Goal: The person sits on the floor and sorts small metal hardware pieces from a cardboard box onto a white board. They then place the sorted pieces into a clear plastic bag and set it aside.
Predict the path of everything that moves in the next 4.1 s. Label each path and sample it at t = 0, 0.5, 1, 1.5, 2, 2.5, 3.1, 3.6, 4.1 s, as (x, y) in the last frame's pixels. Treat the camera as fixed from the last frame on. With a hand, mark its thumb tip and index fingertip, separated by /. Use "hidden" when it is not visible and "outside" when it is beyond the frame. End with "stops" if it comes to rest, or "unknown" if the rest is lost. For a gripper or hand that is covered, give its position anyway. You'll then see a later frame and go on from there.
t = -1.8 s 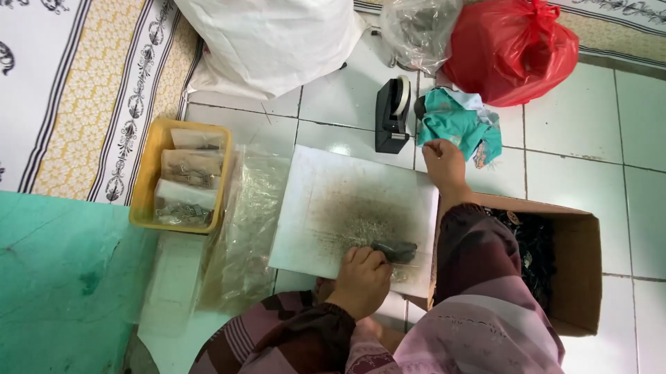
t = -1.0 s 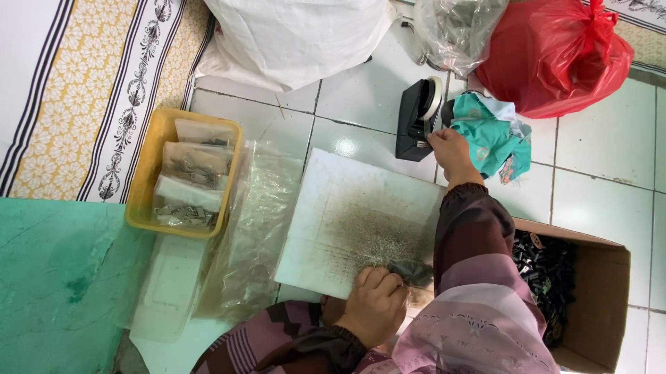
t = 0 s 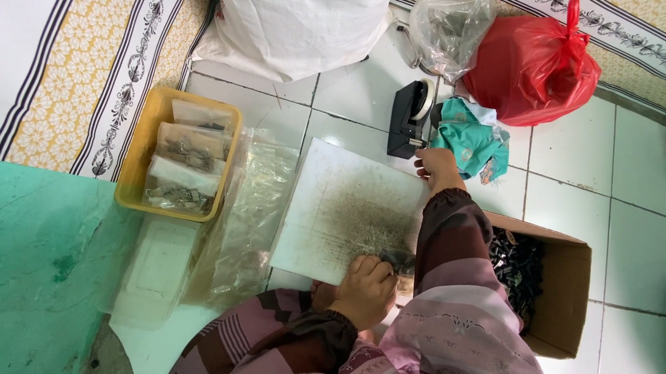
strip of clear tape: (418, 148) (418, 154) (439, 204) (409, 282) (409, 272) (412, 272) (409, 265) (418, 265) (417, 268)
left hand: (395, 288)/(391, 283) (386, 286)/(389, 285) (393, 283)/(388, 285) (396, 279)/(395, 272) (394, 282)/(389, 278) (393, 277)/(393, 273) (398, 276)/(390, 274) (395, 274)/(409, 266) (390, 270)/(410, 258)
right hand: (418, 151)/(418, 158) (418, 162)/(422, 167) (437, 199)/(440, 195) (413, 293)/(413, 289) (416, 273)/(418, 274) (424, 276)/(424, 278) (412, 265)/(415, 264) (412, 263)/(434, 266) (405, 269)/(430, 271)

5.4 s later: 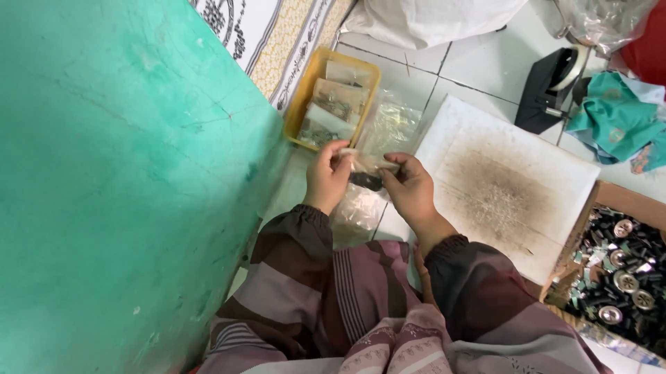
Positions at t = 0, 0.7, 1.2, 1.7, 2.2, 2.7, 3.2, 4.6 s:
small clear bag of dark metal parts: (365, 172) (336, 109) (336, 101) stops
left hand: (348, 158)/(347, 144) (335, 147)/(337, 127) (397, 278)/(393, 269) (425, 302)/(421, 285) (434, 325)/(432, 307) (437, 309)/(435, 295) (434, 301)/(432, 290) (559, 292)/(554, 270)
right hand: (386, 173)/(392, 158) (342, 151)/(345, 141) (394, 276)/(397, 278) (476, 299)/(480, 284) (465, 327)/(469, 316) (537, 309)/(545, 299) (524, 300)/(523, 304) (559, 218)/(557, 212)

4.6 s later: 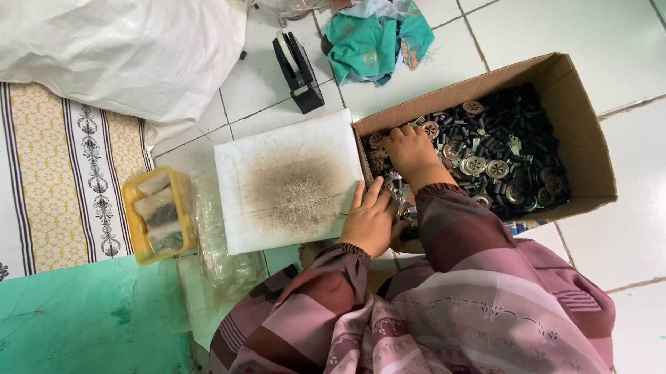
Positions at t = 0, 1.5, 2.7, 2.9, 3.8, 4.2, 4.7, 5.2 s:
bunch of flat metal plates: hidden (413, 226) (410, 224) (410, 223) (339, 200) (336, 194) (339, 189) (338, 186)
flat metal plate: hidden hidden hidden hidden hidden (398, 132) (345, 172) hidden
left hand: (405, 223)/(396, 205) (403, 212)/(412, 203) (389, 206)/(410, 199) (390, 205)/(411, 198) (335, 199)/(344, 183) (328, 193)/(331, 182) (337, 194)/(331, 180) (338, 192)/(333, 176)
right hand: (395, 149)/(393, 144) (431, 176)/(432, 172) (439, 177)/(444, 174) (449, 169)/(450, 170) (402, 150)/(397, 140) (402, 146)/(400, 142) (352, 175)/(343, 169) (383, 156)/(382, 146)

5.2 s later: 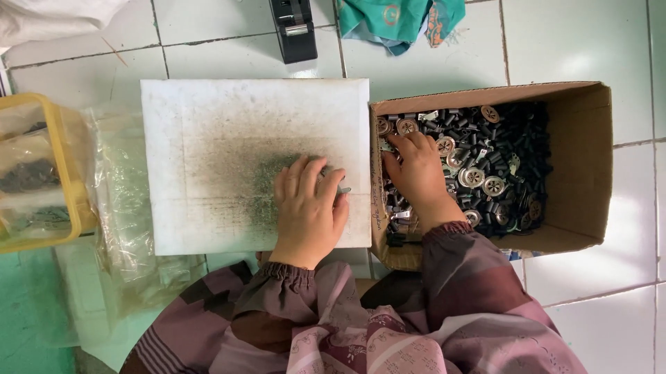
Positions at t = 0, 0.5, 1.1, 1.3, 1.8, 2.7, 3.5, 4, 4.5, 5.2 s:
bunch of flat metal plates: (335, 182) (338, 189) (333, 190) (320, 191) stops
left hand: (342, 194)/(340, 173) (352, 192)/(347, 163) (345, 202)/(348, 191) (447, 237)/(452, 227) (441, 209)/(437, 193) (456, 217)/(461, 201) (356, 213)/(360, 206) (417, 226)/(424, 213) (459, 240)/(449, 243) (448, 223)/(454, 197)
right hand: (388, 151)/(390, 138) (410, 141)/(407, 136) (432, 190)/(431, 177) (525, 197)/(526, 181) (481, 192)/(475, 182) (505, 183)/(503, 158) (381, 217)/(385, 201) (502, 204)/(499, 185) (501, 201)/(490, 192) (500, 193)/(489, 171)

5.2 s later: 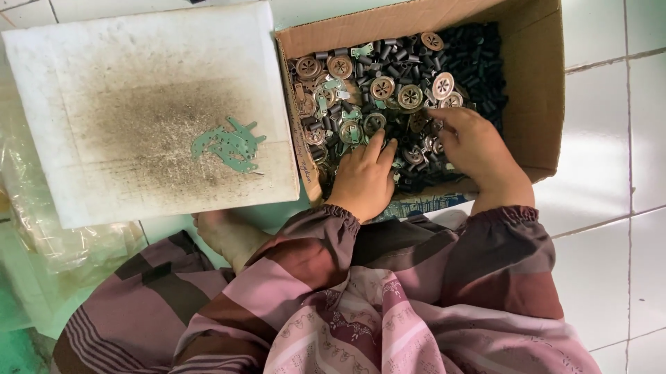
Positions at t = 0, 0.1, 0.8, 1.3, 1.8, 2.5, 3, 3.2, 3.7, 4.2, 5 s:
flat metal plate: hidden hidden hidden hidden (402, 160) (256, 152) hidden hidden hidden hidden hidden
left hand: (387, 171)/(393, 143) (382, 165)/(391, 144) (381, 178)/(385, 174) (378, 172)/(384, 162) (390, 169)/(393, 157) (233, 199)/(221, 174) (394, 187)/(398, 176) (390, 188)/(388, 190) (391, 189)/(381, 188) (303, 176)/(306, 151) (391, 236)/(385, 221)
right hand: (442, 133)/(429, 110) (460, 134)/(449, 122) (459, 135)/(447, 114) (432, 174)/(424, 158) (420, 167)/(418, 160) (278, 165)/(265, 151) (440, 165)/(436, 158) (448, 159)/(447, 162) (447, 154)/(449, 156) (331, 156)/(320, 142) (433, 173)/(426, 163)

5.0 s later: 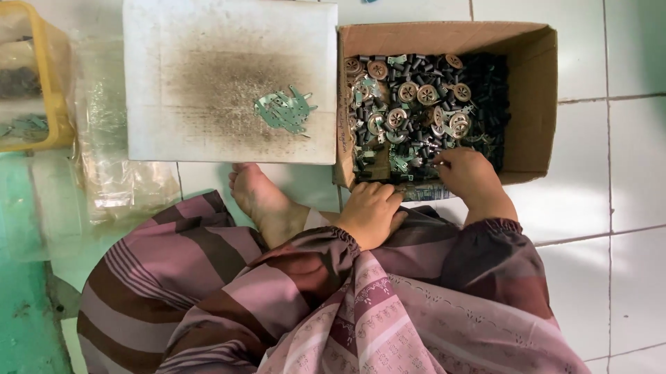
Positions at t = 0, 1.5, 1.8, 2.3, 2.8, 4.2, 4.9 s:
flat metal plate: hidden (413, 165) (375, 153) (285, 138) hidden hidden hidden
left hand: (404, 213)/(399, 200) (402, 205)/(401, 190) (373, 187)/(375, 167) (294, 169)/(288, 144) (415, 162)/(418, 147) (398, 170)/(395, 162) (403, 170)/(408, 159)
right hand: (443, 166)/(437, 159) (424, 166)/(424, 162) (385, 155)/(384, 144) (339, 116)/(328, 108) (477, 134)/(473, 124) (461, 141)/(462, 132) (448, 141)/(450, 133)

